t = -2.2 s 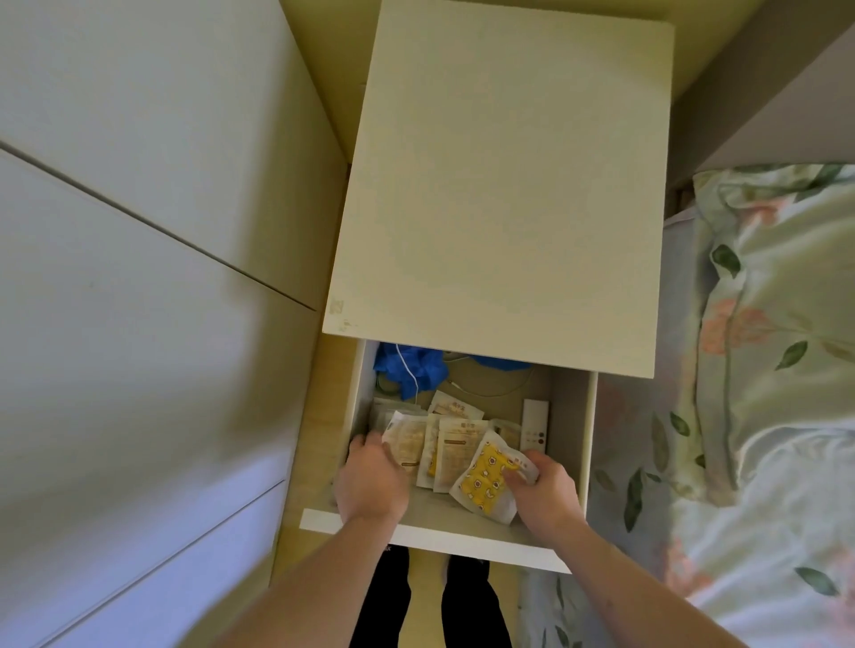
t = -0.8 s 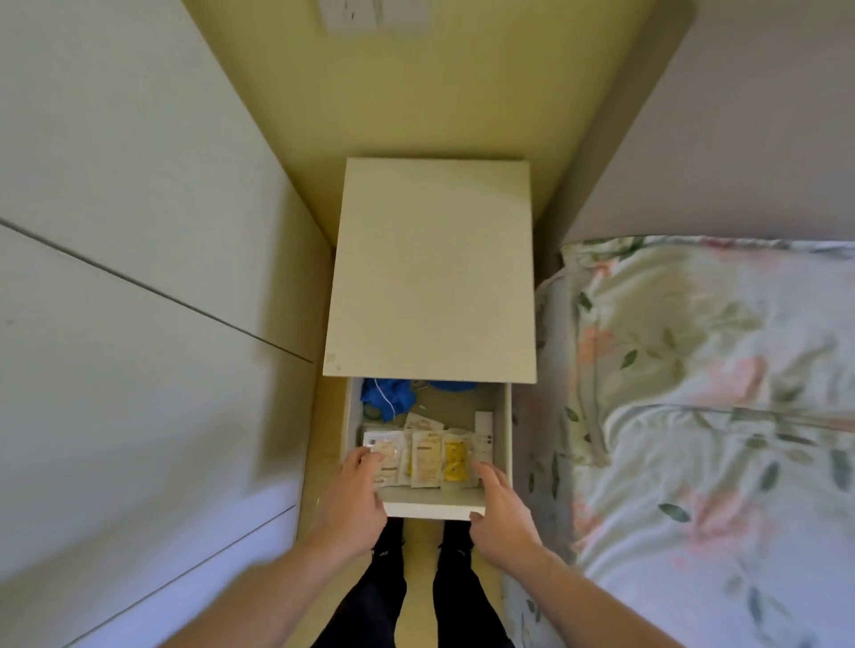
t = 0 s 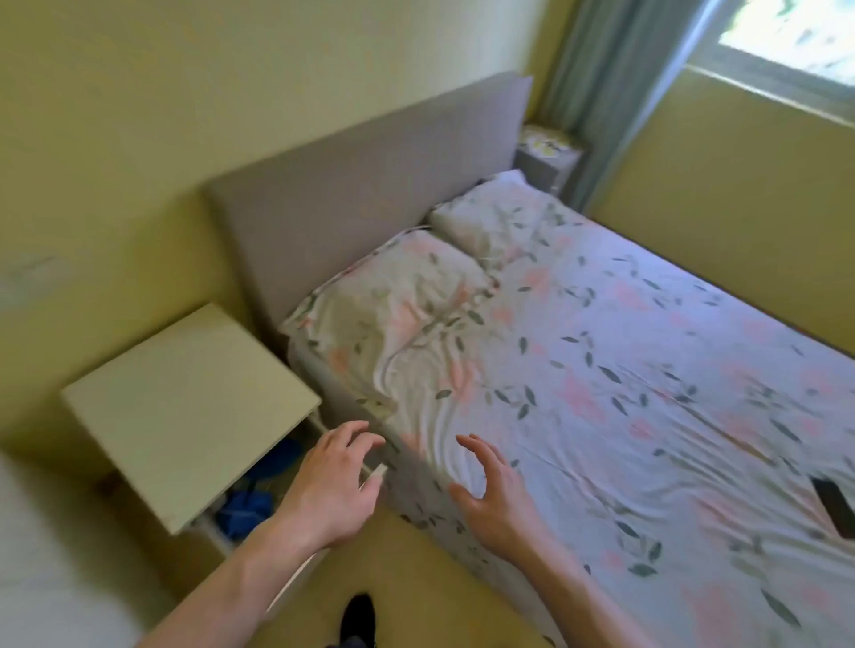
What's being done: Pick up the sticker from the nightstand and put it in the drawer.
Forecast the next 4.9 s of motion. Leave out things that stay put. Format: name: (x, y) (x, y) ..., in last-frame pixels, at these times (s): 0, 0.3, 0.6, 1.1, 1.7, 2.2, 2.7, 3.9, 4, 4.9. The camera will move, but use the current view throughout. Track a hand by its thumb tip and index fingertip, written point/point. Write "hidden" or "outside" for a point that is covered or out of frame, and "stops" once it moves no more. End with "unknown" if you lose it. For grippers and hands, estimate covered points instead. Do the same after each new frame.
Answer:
left hand: (383, 468)/(385, 432) (597, 518)/(605, 468) outside outside outside outside outside outside outside outside
right hand: (453, 479)/(457, 432) (693, 571)/(707, 512) outside outside outside outside outside outside outside outside

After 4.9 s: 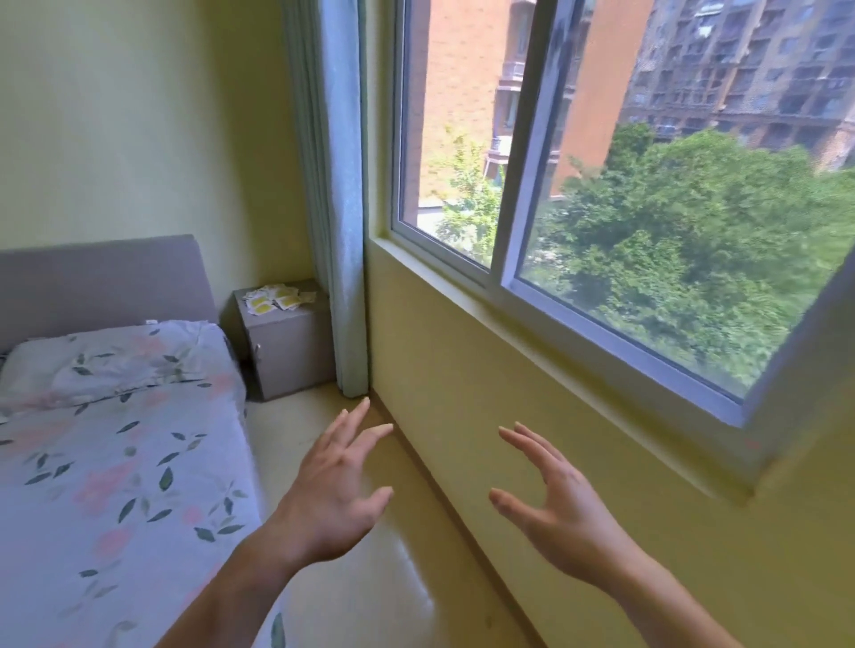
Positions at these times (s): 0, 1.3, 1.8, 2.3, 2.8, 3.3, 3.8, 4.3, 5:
loose bunch of yellow sticker packets: hidden (290, 302) (290, 302) (290, 302) (290, 302) (290, 302) (290, 302) (306, 289) (309, 298)
left hand: (393, 481)/(392, 418) (284, 271)/(277, 250) (265, 253)/(254, 236) (240, 250)/(236, 242) (254, 264)/(251, 263) (259, 292)/(253, 292) (268, 313)/(258, 308) (259, 300)/(256, 302) (264, 303)/(258, 299)
right hand: (490, 490)/(502, 423) (334, 265)/(333, 249) (304, 243)/(302, 234) (283, 248)/(284, 243) (290, 259)/(293, 260) (291, 285)/(294, 284) (288, 301)/(296, 300) (308, 288)/(309, 287) (308, 298)/(310, 293)

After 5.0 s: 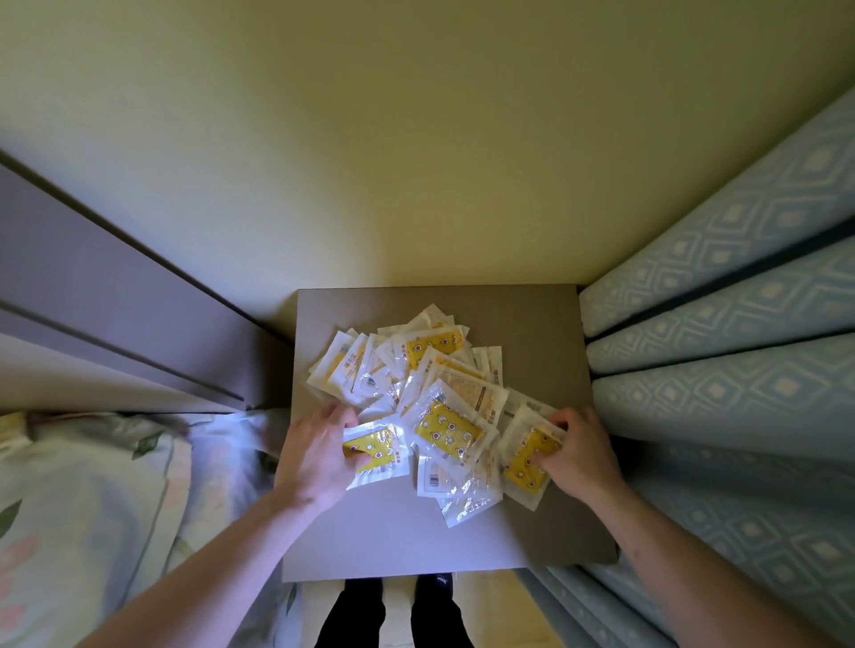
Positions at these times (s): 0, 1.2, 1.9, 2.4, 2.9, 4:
stack of yellow sticker packets: (371, 450) (444, 463) (352, 529) outside hidden hidden
loose bunch of yellow sticker packets: (532, 457) (532, 462) (572, 488) outside hidden hidden
left hand: (370, 458)/(351, 429) (436, 455)/(444, 430) (346, 534)/(322, 480) outside unknown
right hand: (531, 458)/(545, 427) (532, 460)/(544, 409) (575, 499)/(586, 479) outside unknown

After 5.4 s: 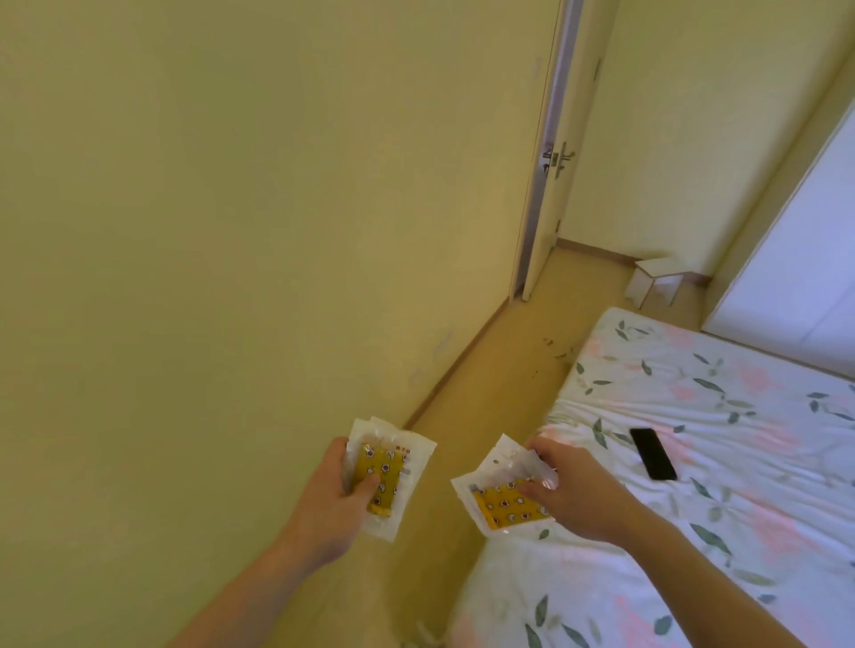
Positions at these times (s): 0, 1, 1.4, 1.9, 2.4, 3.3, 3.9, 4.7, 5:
stack of yellow sticker packets: (383, 477) (509, 248) (562, 211) (614, 178) (651, 152) (719, 143) (836, 152) outside outside
loose bunch of yellow sticker packets: (505, 496) (562, 286) (605, 240) (642, 214) (685, 195) (730, 169) (839, 183) outside outside
left hand: (374, 472)/(373, 463) (506, 247)/(510, 237) (562, 209)/(566, 201) (615, 177)/(620, 173) (652, 151)/(655, 147) (720, 142)/(725, 140) (837, 151)/(843, 150) outside outside
right hand: (521, 484)/(522, 475) (578, 286)/(576, 278) (616, 237)/(617, 233) (652, 210)/(656, 208) (694, 195)/(695, 191) (738, 165)/(741, 162) (849, 178)/outside outside outside

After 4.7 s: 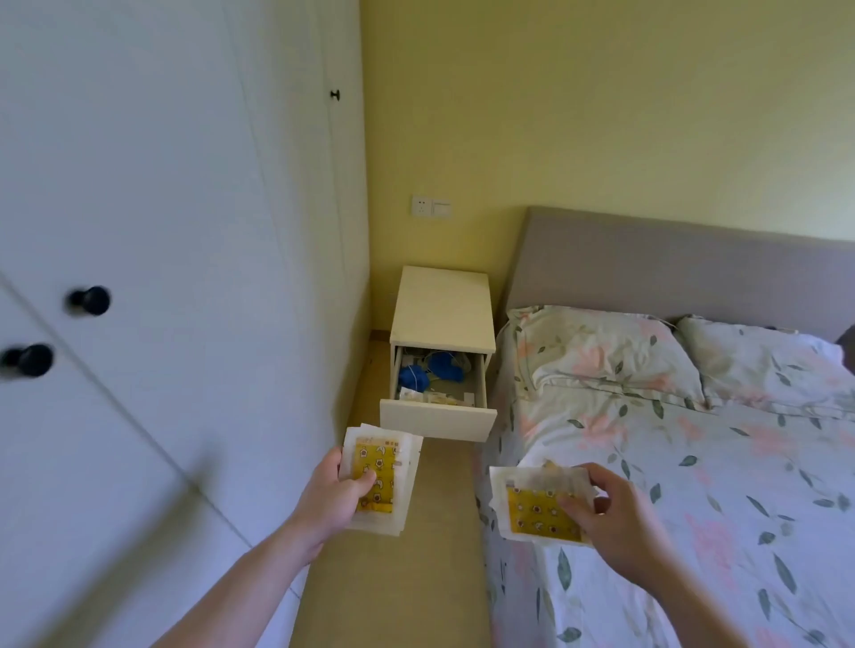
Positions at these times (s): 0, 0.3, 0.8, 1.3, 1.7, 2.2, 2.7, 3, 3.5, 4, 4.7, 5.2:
stack of yellow sticker packets: (378, 477) (402, 406) (407, 371) (399, 367) (400, 382) (406, 392) (406, 392) (409, 396) (430, 398) (415, 402) stops
loose bunch of yellow sticker packets: (541, 506) (546, 424) (521, 349) (484, 343) (460, 368) (451, 403) (448, 397) (447, 398) (450, 368) hidden hidden hidden
yellow sticker packets: hidden hidden hidden hidden hidden hidden hidden hidden (442, 369) (455, 382) (447, 393) (450, 382)
left hand: (374, 469)/(370, 456) (405, 391)/(401, 382) (412, 348)/(408, 344) (402, 343)/(397, 340) (403, 357)/(399, 355) (409, 368)/(407, 363) (408, 367)/(405, 363) (410, 371)/(407, 367) (428, 367)/(428, 367) (418, 380)/(415, 380) (406, 395)/(406, 395) (425, 397)/(427, 394)
right hand: (559, 498)/(559, 490) (562, 414)/(559, 403) (531, 338)/(530, 333) (493, 333)/(490, 333) (470, 355)/(465, 359) (460, 393)/(452, 392) (456, 392)/(444, 377) (454, 397)/(444, 381) (445, 369)/(437, 378) (463, 382)/(462, 384) (464, 396)/(463, 393) (462, 389)/(462, 383)

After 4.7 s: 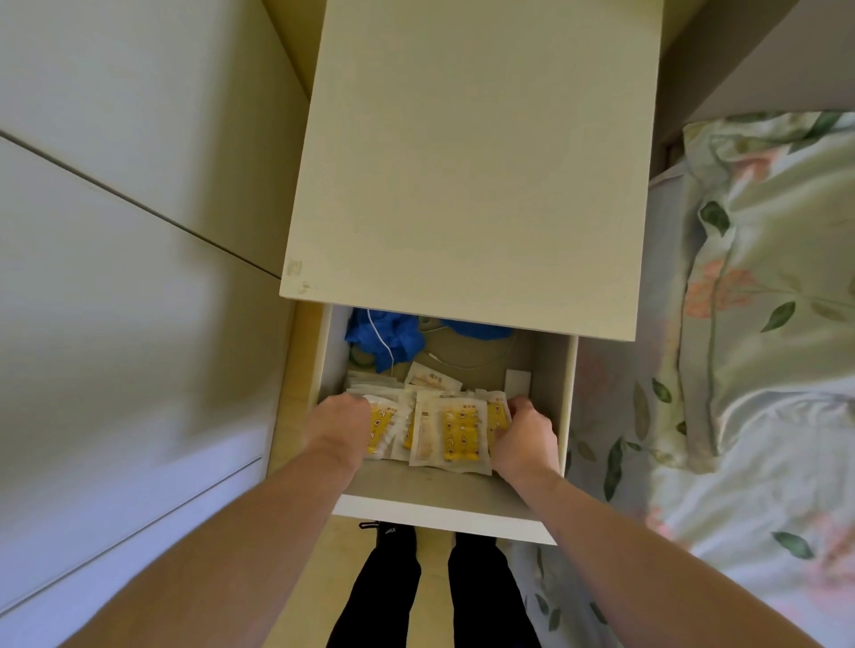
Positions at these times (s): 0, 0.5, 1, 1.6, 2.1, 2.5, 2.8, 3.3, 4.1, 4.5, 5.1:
stack of yellow sticker packets: (378, 426) (385, 414) (379, 417) (358, 422) (365, 422) (365, 422) (365, 422) hidden hidden hidden hidden
yellow sticker packets: (461, 433) (469, 431) (419, 426) (392, 427) (365, 498) hidden hidden hidden hidden hidden hidden
left hand: (353, 428)/(355, 418) (398, 447)/(409, 417) (352, 451)/(375, 403) (304, 426)/(331, 414) (276, 580)/(336, 533) unknown
right hand: (504, 431)/(503, 411) (503, 436)/(505, 412) (440, 423)/(440, 409) (399, 451)/(395, 409) (485, 582)/(495, 493) unknown

